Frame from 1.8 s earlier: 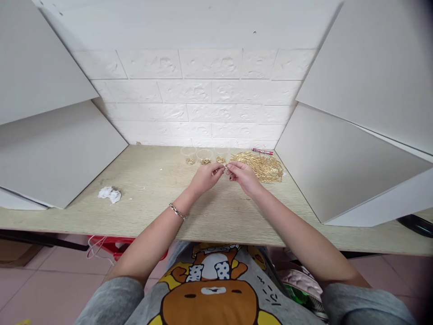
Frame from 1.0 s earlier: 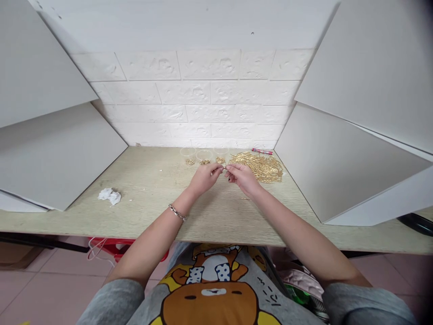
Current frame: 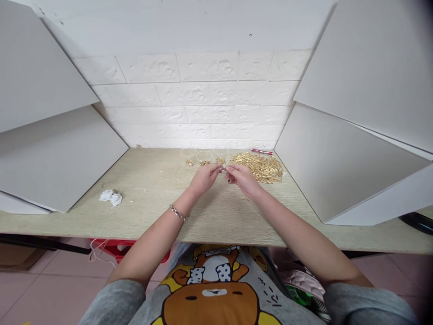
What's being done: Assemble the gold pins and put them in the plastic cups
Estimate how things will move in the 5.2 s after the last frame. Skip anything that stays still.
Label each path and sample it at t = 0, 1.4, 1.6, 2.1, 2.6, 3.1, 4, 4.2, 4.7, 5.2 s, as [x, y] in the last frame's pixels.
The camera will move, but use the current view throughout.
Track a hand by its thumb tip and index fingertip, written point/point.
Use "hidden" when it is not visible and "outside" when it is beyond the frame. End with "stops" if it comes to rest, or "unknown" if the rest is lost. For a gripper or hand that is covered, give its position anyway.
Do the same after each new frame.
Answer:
right hand: [226, 167]/[224, 171] [227, 171]/[225, 175] [227, 171]/[224, 175] [226, 173]/[225, 174] [227, 170]/[224, 173] [230, 163]/[233, 174] stops

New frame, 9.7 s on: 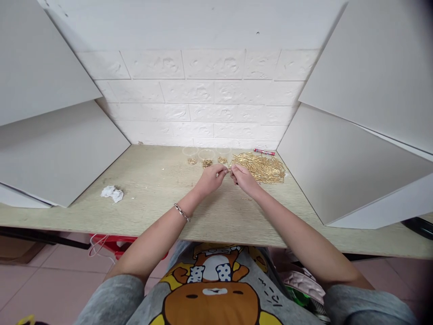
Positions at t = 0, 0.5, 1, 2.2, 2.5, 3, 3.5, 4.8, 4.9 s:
left hand: [226, 171]/[228, 176] [224, 165]/[226, 168] [225, 166]/[229, 169] [229, 168]/[230, 172] [229, 169]/[230, 174] [221, 167]/[222, 161] [221, 176]/[227, 172] [225, 166]/[223, 170] [225, 167]/[223, 170]
right hand: [231, 164]/[232, 176] [231, 167]/[229, 165] [227, 171]/[224, 168] [231, 165]/[230, 171] [231, 165]/[233, 174] [225, 176]/[227, 180] [232, 168]/[233, 175] [230, 182]/[229, 183] [230, 181]/[229, 184]

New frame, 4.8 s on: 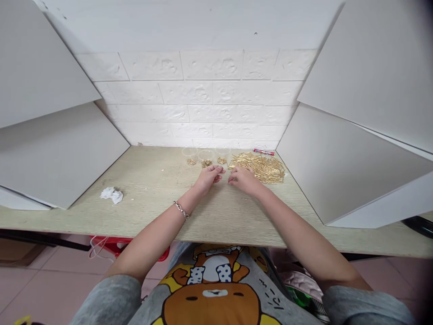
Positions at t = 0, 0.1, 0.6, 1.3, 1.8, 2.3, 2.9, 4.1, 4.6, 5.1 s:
left hand: [224, 167]/[223, 170] [224, 167]/[223, 171] [227, 170]/[227, 173] [228, 171]/[227, 175] [230, 174]/[229, 178] [229, 172]/[228, 175] stops
right hand: [230, 182]/[229, 184] [230, 182]/[229, 185] [226, 169]/[226, 169] [226, 171]/[225, 170] stops

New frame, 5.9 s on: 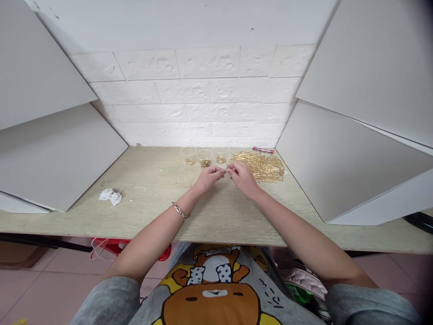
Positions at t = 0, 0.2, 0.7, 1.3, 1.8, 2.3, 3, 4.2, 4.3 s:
left hand: [226, 172]/[224, 176] [227, 171]/[225, 175] [226, 171]/[223, 176] [226, 169]/[226, 171] [221, 162]/[224, 177] [224, 164]/[220, 176] stops

